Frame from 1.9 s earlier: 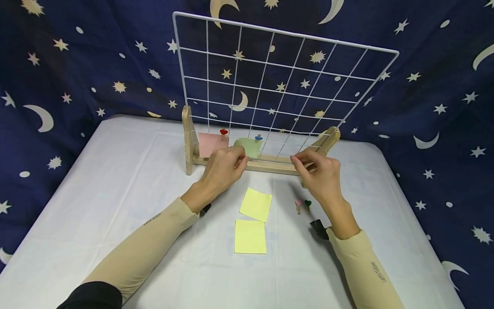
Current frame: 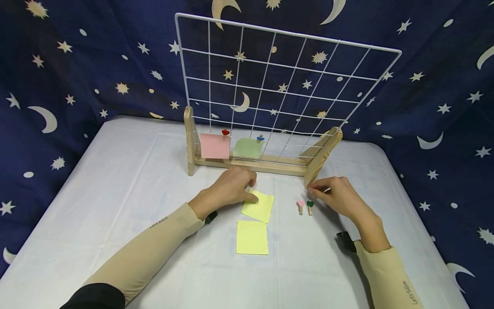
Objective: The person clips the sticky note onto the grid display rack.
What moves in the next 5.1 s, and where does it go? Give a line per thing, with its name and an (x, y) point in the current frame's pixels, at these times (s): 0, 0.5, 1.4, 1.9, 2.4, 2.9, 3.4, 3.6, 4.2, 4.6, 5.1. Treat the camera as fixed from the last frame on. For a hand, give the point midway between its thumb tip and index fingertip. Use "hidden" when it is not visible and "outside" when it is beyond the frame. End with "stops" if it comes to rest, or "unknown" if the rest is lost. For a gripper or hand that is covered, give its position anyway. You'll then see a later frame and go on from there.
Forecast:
yellow sticky note: (259, 207) (259, 207) (258, 206) (258, 206) (259, 206) (259, 204) (260, 203) (261, 200) (268, 186) (273, 175) (282, 164)
wooden clip with green heart: (310, 207) (310, 207) (310, 207) (310, 208) (310, 208) (311, 203) (310, 192) (311, 186) (308, 177) (310, 170) (303, 159)
left hand: (262, 196) (261, 197) (261, 198) (261, 197) (260, 196) (260, 193) (261, 190) (262, 187) (267, 176) (273, 169) (281, 159)
right hand: (317, 191) (318, 193) (319, 201) (318, 203) (317, 204) (319, 201) (319, 191) (320, 187) (319, 176) (321, 169) (314, 160)

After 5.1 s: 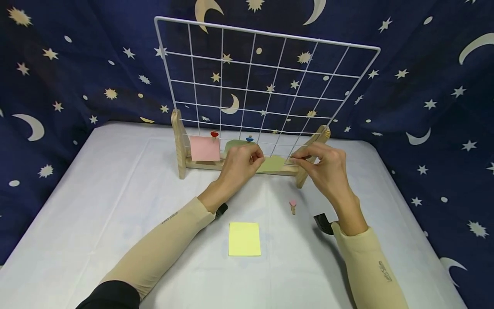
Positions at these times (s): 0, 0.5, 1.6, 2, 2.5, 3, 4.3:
wooden clip with green heart: (292, 159) (287, 152) (284, 145) stops
left hand: (271, 159) (271, 152) (274, 149) (273, 148) stops
right hand: (302, 159) (297, 152) (294, 144) (293, 142) (293, 141) (293, 140) (302, 139)

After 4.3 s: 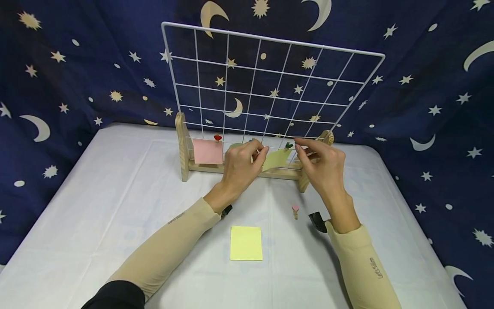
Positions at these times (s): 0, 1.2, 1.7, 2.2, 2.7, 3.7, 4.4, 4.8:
left hand: (273, 151) (253, 175) (246, 192) (235, 211) (240, 224) (242, 236) stops
right hand: (306, 143) (314, 177) (315, 188) (313, 198) (310, 202) (305, 206) stops

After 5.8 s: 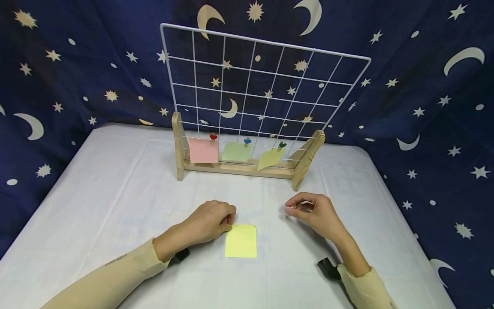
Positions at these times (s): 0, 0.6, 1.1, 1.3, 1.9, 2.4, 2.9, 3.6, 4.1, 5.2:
yellow sticky note: (241, 241) (244, 235) (252, 215) (254, 207) (254, 186) (262, 162) (266, 148) (271, 131) (273, 120) (271, 115)
wooden clip with pink heart: (289, 209) (289, 207) (289, 201) (289, 193) (290, 168) (295, 148) (293, 132) (296, 114) (294, 105) (287, 100)
left hand: (237, 228) (240, 223) (245, 207) (245, 202) (245, 179) (251, 156) (256, 142) (261, 127) (263, 117) (265, 106)
right hand: (295, 210) (295, 208) (295, 200) (297, 194) (298, 166) (304, 146) (303, 130) (306, 112) (305, 102) (298, 94)

